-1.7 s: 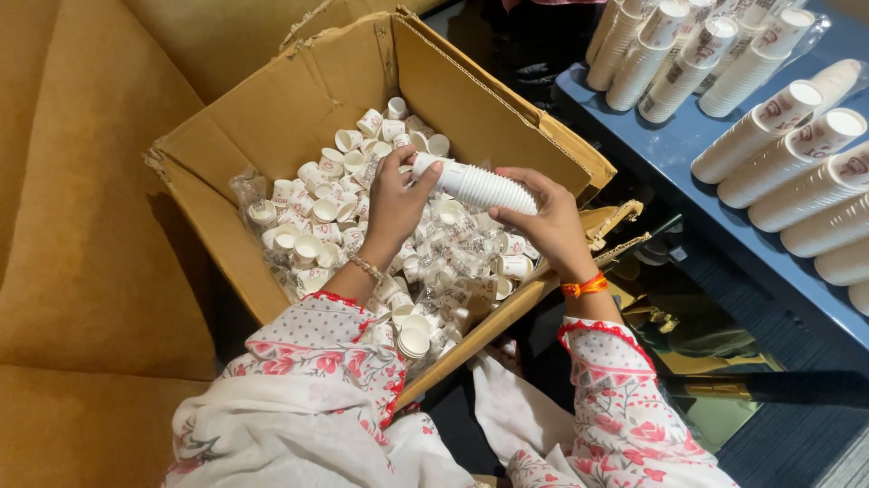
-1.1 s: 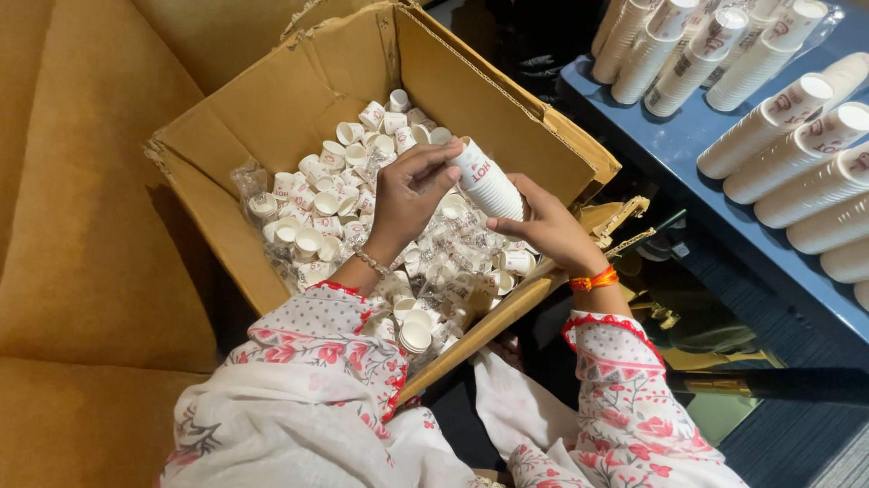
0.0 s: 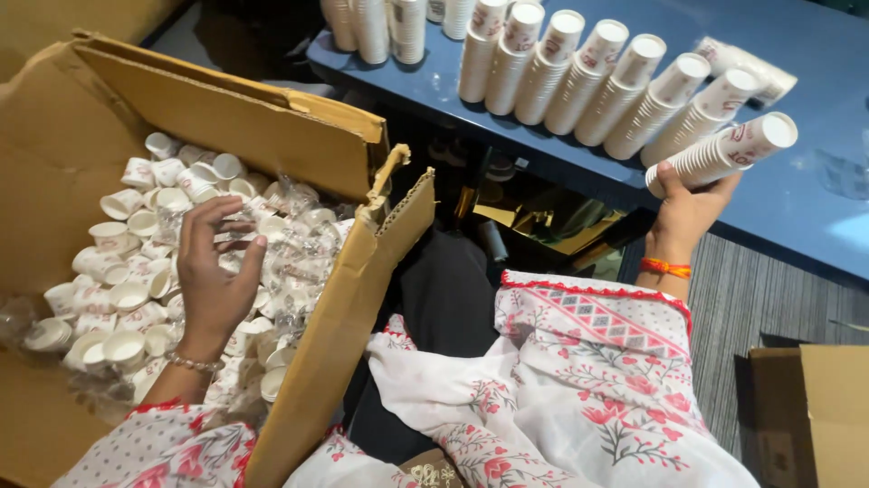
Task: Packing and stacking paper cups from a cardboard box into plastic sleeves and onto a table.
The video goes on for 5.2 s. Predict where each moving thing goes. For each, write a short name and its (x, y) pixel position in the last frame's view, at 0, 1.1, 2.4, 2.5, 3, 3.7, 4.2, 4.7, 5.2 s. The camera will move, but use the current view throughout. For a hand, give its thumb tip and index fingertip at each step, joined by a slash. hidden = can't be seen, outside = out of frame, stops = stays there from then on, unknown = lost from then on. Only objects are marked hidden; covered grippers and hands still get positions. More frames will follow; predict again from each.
tall stack of paper cups: (720, 155) (714, 134) stops
single paper cup: hidden hidden (259, 189) (269, 180) (829, 109) (745, 102) hidden hidden hidden
clear plastic sleeve: hidden hidden hidden hidden hidden hidden (257, 237) (258, 251) (164, 204)
left hand: (263, 240)/(243, 205) (269, 235)/(251, 206) (295, 195)/(302, 194) (298, 185)/(313, 173) (421, 213)/(421, 166) (273, 215)/(269, 193) (185, 237)/(182, 229) (280, 243)/(280, 227) (182, 218)/(146, 175)
right hand: (659, 162)/(723, 141) (688, 175)/(746, 161) (260, 200)/(257, 146) (263, 195)/(250, 153) (780, 109)/outside (492, 159)/(497, 153) (299, 236)/(287, 222) (295, 237)/(283, 225) (308, 204)/(293, 183)

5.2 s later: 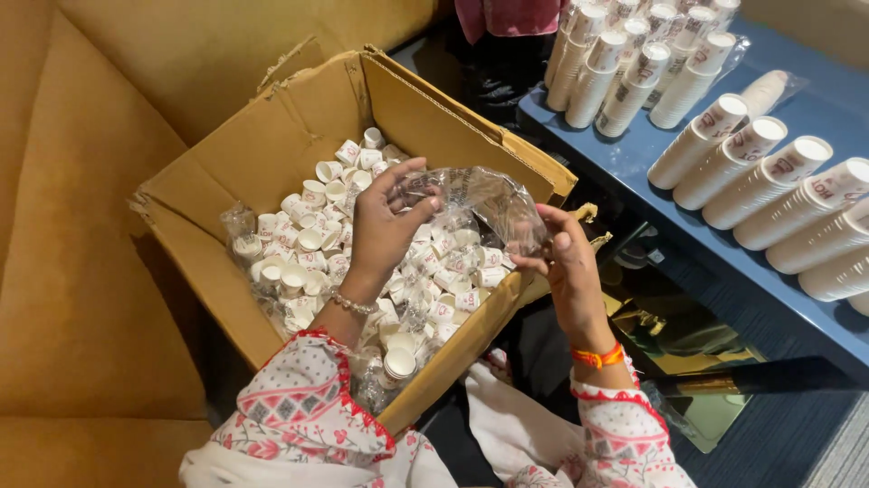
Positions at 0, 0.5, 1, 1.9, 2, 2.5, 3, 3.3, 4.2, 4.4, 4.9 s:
clear plastic sleeve: (478, 198) (474, 239) (520, 343) (482, 300) (486, 295) (562, 225) (776, 57) (830, 115) outside (868, 71) (733, 69)
left hand: (439, 205)/(429, 164) (408, 191)/(406, 196) (495, 251)/(496, 247) (478, 229)/(486, 232) (475, 228)/(484, 230) (582, 231)/(586, 211) (726, 111)/(723, 94) (724, 109)/(726, 101) (722, 118)/(727, 118) (716, 103)/(722, 101) (650, 28)/(653, 22)
right hand: (555, 236)/(532, 211) (548, 252)/(558, 235) (508, 257)/(497, 232) (526, 249)/(518, 252) (535, 248)/(530, 251) (600, 243)/(611, 228) (760, 135)/(787, 134) (731, 151)/(744, 142) (750, 155)/(758, 141) (764, 144)/(780, 128) (668, 256)/(659, 282)

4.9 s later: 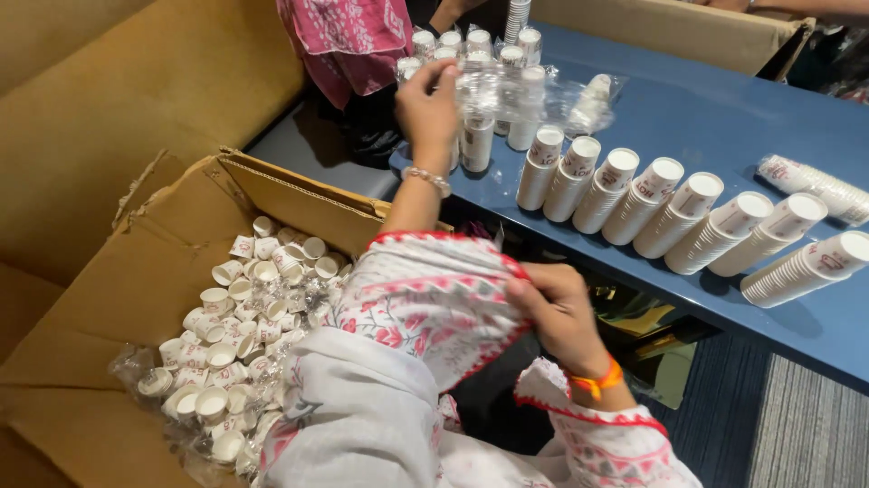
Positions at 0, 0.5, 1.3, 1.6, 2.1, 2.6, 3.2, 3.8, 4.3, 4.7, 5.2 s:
tall stack of paper cups: (804, 270) (804, 270) (804, 270) (804, 270) (804, 270) (804, 270) outside (750, 470) (656, 461) (597, 446) (598, 473)
clear plastic sleeve: (523, 95) (533, 133) (658, 281) outside outside outside outside (761, 483) (646, 459) (595, 449) (599, 479)
left hand: (453, 68)/(455, 61) (453, 111)/(454, 106) (574, 209)/(571, 187) (770, 243)/(755, 243) outside/(850, 259) (828, 275)/(819, 281) (781, 312)/(771, 312) (645, 320)/(643, 341) (631, 388)/(628, 393) (590, 361)/(582, 365) (580, 384)/(571, 387)
right hand: (512, 282)/(518, 304) (599, 310)/(601, 309) (578, 230)/(567, 220) (799, 266)/(799, 264) outside outside (835, 330)/(851, 335) (641, 355)/(653, 346) (634, 387)/(644, 391) (574, 429)/(592, 403) (587, 402)/(584, 386)

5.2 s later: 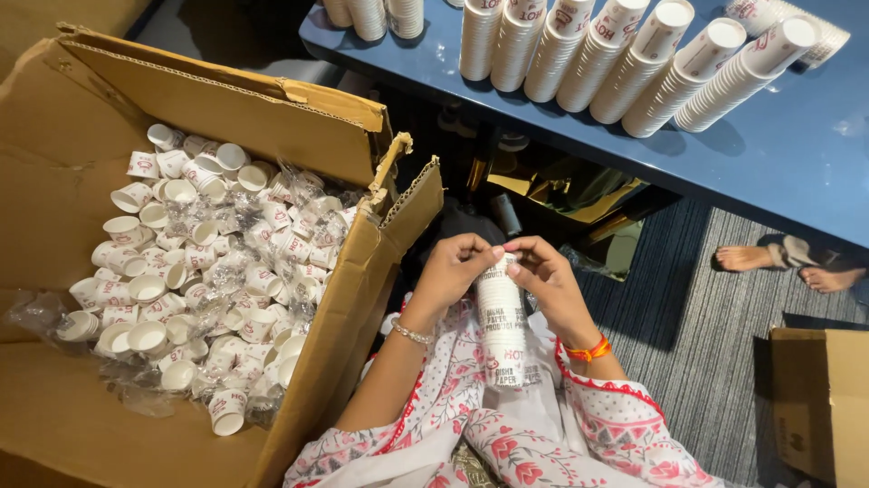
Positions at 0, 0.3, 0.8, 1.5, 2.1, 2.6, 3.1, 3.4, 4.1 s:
tall stack of paper cups: (501, 323) (494, 285) (488, 257) (430, 21) outside (323, 54) stops
clear plastic sleeve: (504, 328) (498, 288) (491, 255) (430, 7) outside (321, 53) stops
short stack of paper cups: hidden hidden hidden hidden hidden hidden hidden (251, 224) (236, 240)
left hand: (501, 254)/(495, 260) (466, 237)/(472, 239) (467, 237)/(480, 237) (465, 58)/(416, 41) (474, 45)/(416, 24) (274, 230)/(259, 217) (287, 268)/(274, 263) (249, 236)/(231, 226) (259, 249)/(225, 212)
right hand: (508, 270)/(505, 256) (483, 291)/(485, 245) (479, 276)/(482, 241) (504, 167)/(508, 142) (507, 174)/(503, 164) (293, 195)/(278, 185) (279, 218)/(275, 211) (257, 213)/(246, 196) (256, 237)/(268, 226)

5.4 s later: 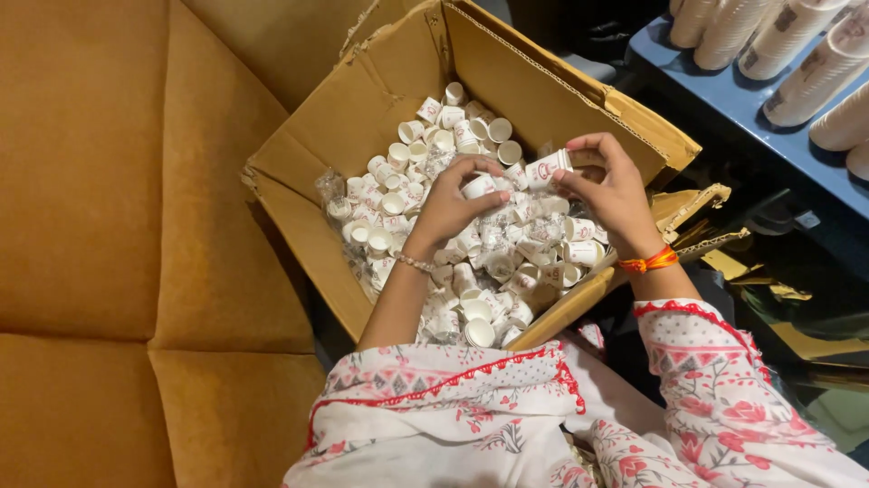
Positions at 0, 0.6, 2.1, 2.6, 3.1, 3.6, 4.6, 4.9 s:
short stack of paper cups: (547, 169) (518, 204) (535, 184) (536, 184) (527, 195) (550, 195) (522, 206) (537, 202)
left hand: (509, 204)/(499, 181) (527, 225)/(499, 149) (497, 323)/(498, 307) (512, 291)/(500, 278) (495, 181)/(509, 170) (490, 294)/(491, 279) (475, 163)/(487, 153) (509, 187)/(527, 174)
right hand: (557, 179)/(568, 153) (535, 216)/(528, 184) (539, 204)/(543, 166) (540, 203)/(546, 167) (532, 216)/(534, 175) (546, 212)/(551, 175) (531, 225)/(527, 186) (529, 222)/(530, 184)

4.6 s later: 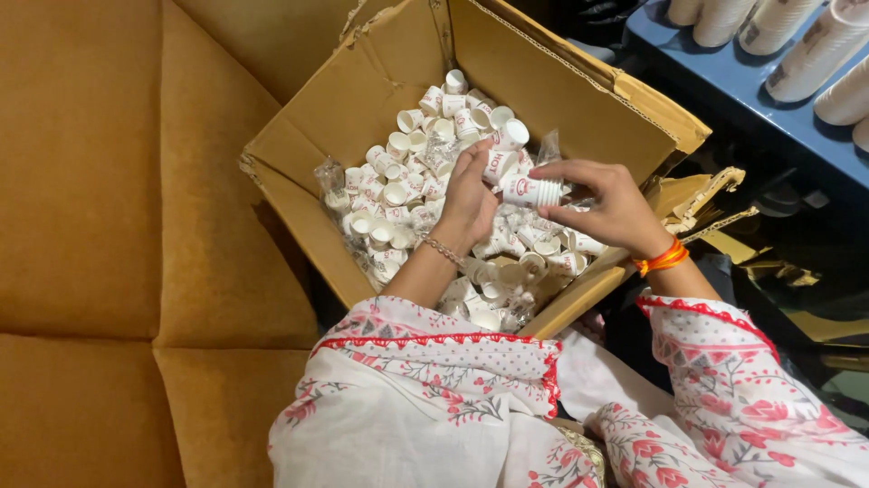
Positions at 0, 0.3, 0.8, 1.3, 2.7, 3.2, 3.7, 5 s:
short stack of paper cups: (534, 191) (547, 187) (550, 174) (543, 211) (546, 193) (553, 195) (544, 205) outside
left hand: (481, 150)/(493, 139) (517, 173)/(535, 159) (527, 214)/(509, 164) (497, 160)/(538, 153) (493, 289)/(488, 260) (512, 224)/(519, 179) (534, 229)/(533, 170) outside
right hand: (544, 210)/(538, 171) (542, 207)/(541, 168) (546, 188)/(550, 152) (538, 228)/(529, 193) (536, 206)/(536, 177) (551, 205)/(548, 178) (544, 224)/(534, 185) outside

